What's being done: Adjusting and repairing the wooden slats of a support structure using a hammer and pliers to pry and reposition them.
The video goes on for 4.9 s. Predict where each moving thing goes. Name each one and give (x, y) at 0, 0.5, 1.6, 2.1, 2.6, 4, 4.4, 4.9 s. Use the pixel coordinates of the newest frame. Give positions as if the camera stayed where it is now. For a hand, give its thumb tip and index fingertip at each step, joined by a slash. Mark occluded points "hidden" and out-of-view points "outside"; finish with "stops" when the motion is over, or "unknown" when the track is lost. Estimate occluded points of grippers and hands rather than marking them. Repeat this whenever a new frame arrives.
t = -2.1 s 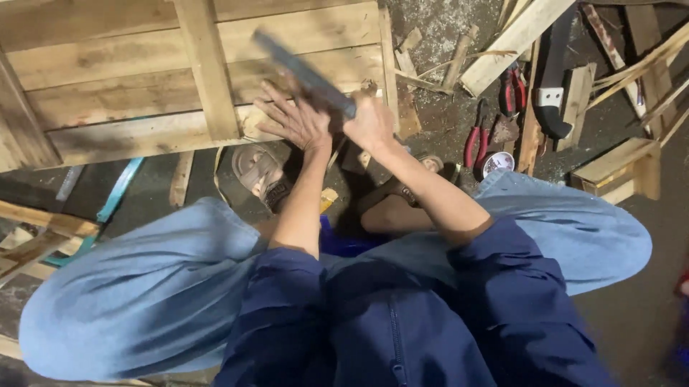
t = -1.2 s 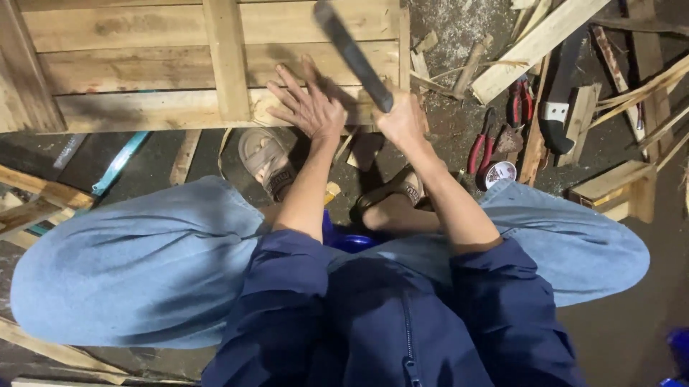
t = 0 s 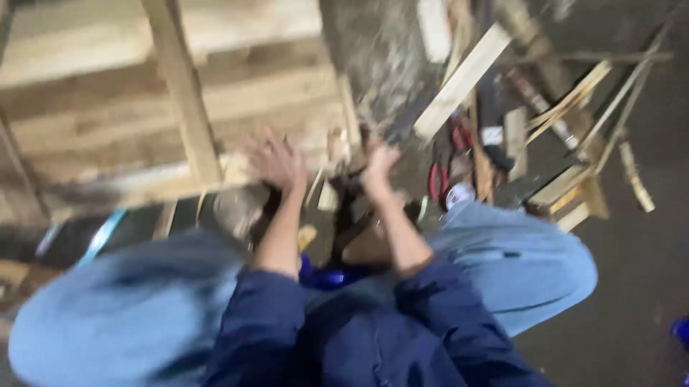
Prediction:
claw hammer with dark metal handle: (403, 124) (367, 116) (389, 118) (312, 132) (389, 112) (408, 124) (398, 153) (371, 174)
left hand: (287, 137)/(264, 122) (292, 127)/(267, 110) (293, 125)/(264, 110) (295, 127)/(265, 114) (292, 122)/(263, 108) (347, 150)/(342, 118) (347, 146)/(343, 121) (352, 141)/(341, 115)
right hand: (375, 144)/(376, 147) (359, 128)/(360, 128) (370, 129)/(374, 126) (317, 131)/(330, 131) (370, 120)/(373, 116) (395, 122)/(403, 120) (392, 137)/(403, 136) (390, 156)/(390, 152)

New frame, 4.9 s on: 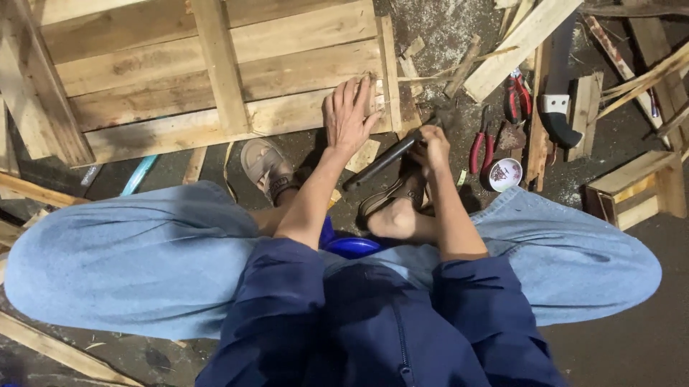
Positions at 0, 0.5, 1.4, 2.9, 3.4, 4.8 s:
claw hammer with dark metal handle: (401, 148) (406, 161) (399, 158) (403, 159) (425, 141) (419, 143)
left hand: (380, 111)/(368, 81) (376, 109)/(365, 79) (342, 101)/(326, 74) (337, 104)/(324, 76) (375, 120)/(356, 88) (369, 76)/(365, 79)
right hand: (423, 129)/(424, 126) (420, 135)/(432, 135) (416, 119)/(400, 131) (416, 113)/(404, 133) (425, 112)/(436, 110) (421, 118)/(420, 127)

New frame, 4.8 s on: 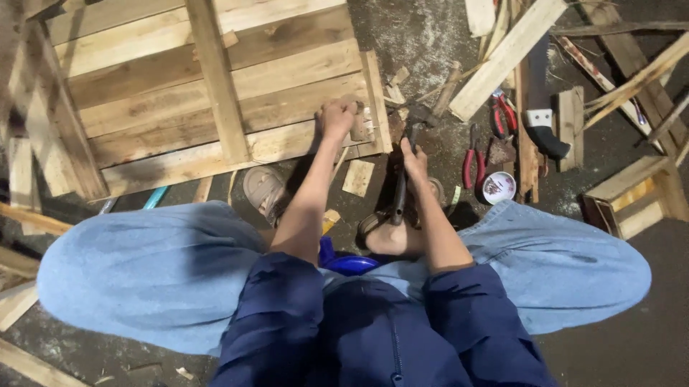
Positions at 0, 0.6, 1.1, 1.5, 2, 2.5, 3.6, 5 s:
claw hammer with dark metal handle: (407, 161) (392, 165) stops
red and black handled pliers: (503, 112) (503, 112) (487, 118) (445, 93) (371, 92) (346, 88) (330, 129) (369, 109)
left hand: (354, 105)/(351, 107) (339, 115)/(347, 109) (342, 117)/(347, 113) (344, 117)/(347, 115) (338, 126)/(335, 104) (337, 125)/(335, 109) (330, 99)/(307, 82) (343, 126)/(349, 121)
right hand: (406, 138)/(407, 147) (479, 127)/(504, 109) (479, 133)/(507, 126) (442, 105)/(445, 98) (406, 98)/(390, 88) (380, 77)/(353, 72) (363, 116)/(356, 108) (393, 121)/(395, 108)

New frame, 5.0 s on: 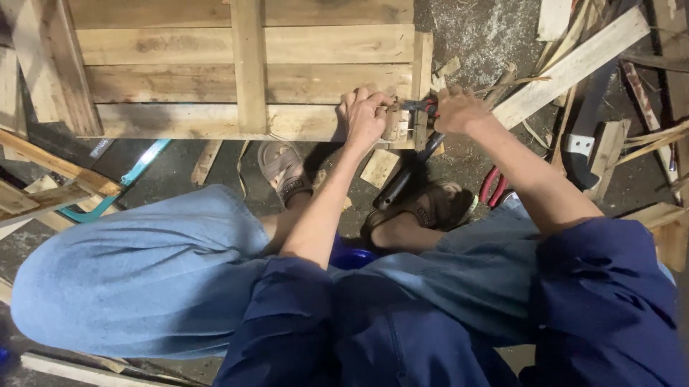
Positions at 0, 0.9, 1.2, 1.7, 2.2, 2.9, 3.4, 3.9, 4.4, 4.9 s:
red and black handled pliers: (426, 105) (416, 118) (413, 120) (413, 120) (420, 123) (410, 131) (465, 160) (445, 138) (443, 131) (440, 123)
left hand: (383, 111)/(392, 106) (377, 80)/(359, 51) (377, 80)/(360, 51) (377, 81)/(360, 52) (378, 80)/(360, 51) (377, 83)/(360, 55) (381, 86)/(372, 65) (405, 98)/(411, 90) (397, 107)/(418, 84) (403, 97)/(416, 80)
right hand: (440, 120)/(443, 104) (433, 138)/(432, 119) (414, 137)/(432, 121) (426, 138)/(432, 120) (439, 142)/(429, 126) (410, 154)/(415, 140) (454, 159)/(454, 157) (436, 156)/(431, 146) (439, 150)/(438, 135) (445, 136)/(438, 131)

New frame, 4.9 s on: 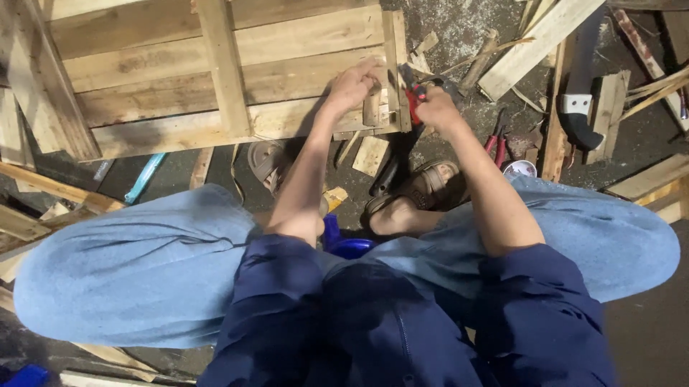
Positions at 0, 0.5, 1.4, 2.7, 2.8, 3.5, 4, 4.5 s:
red and black handled pliers: (416, 99) (424, 106) (407, 94) (391, 106) (382, 130) (420, 125) (432, 123) (435, 114)
left hand: (372, 78)/(383, 60) (374, 83)/(384, 62) (366, 79)/(383, 78) (347, 70)/(323, 46) (349, 69)/(325, 46) (354, 86)/(341, 57) (368, 99)/(352, 67) (372, 116)/(354, 76)
right hand: (422, 111)/(414, 107) (420, 115)/(418, 107) (413, 105)/(420, 91) (404, 118)/(403, 101) (401, 134)/(399, 113) (415, 130)/(407, 129) (428, 129)/(424, 122) (428, 122)/(426, 111)

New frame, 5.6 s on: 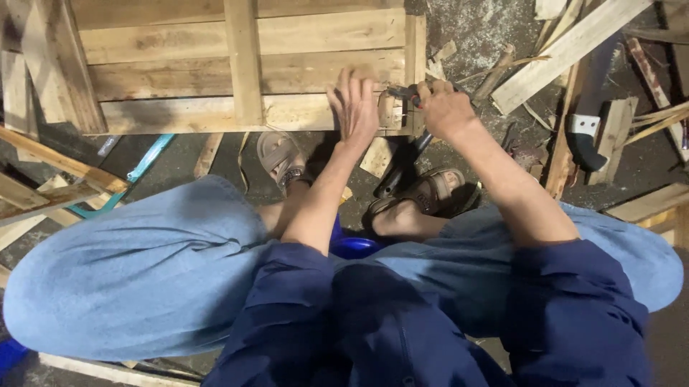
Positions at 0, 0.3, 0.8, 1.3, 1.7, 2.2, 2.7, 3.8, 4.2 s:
red and black handled pliers: (416, 96) (406, 106) (414, 88) (404, 106) (403, 103) (489, 142) (441, 146) (468, 150) (457, 144)
left hand: (369, 94)/(370, 78) (369, 72)/(350, 44) (369, 74)/(355, 44) (368, 71)/(352, 42) (366, 70)/(349, 42) (376, 86)/(365, 55) (393, 123)/(384, 90) (390, 135)/(384, 94) (397, 133)/(379, 91)
right hand: (433, 110)/(426, 88) (425, 127)/(413, 100) (421, 108)/(425, 84) (418, 121)/(413, 105) (416, 130)/(412, 117) (478, 133)/(483, 122) (438, 141)/(436, 138) (456, 156)/(467, 152) (443, 152)/(459, 145)

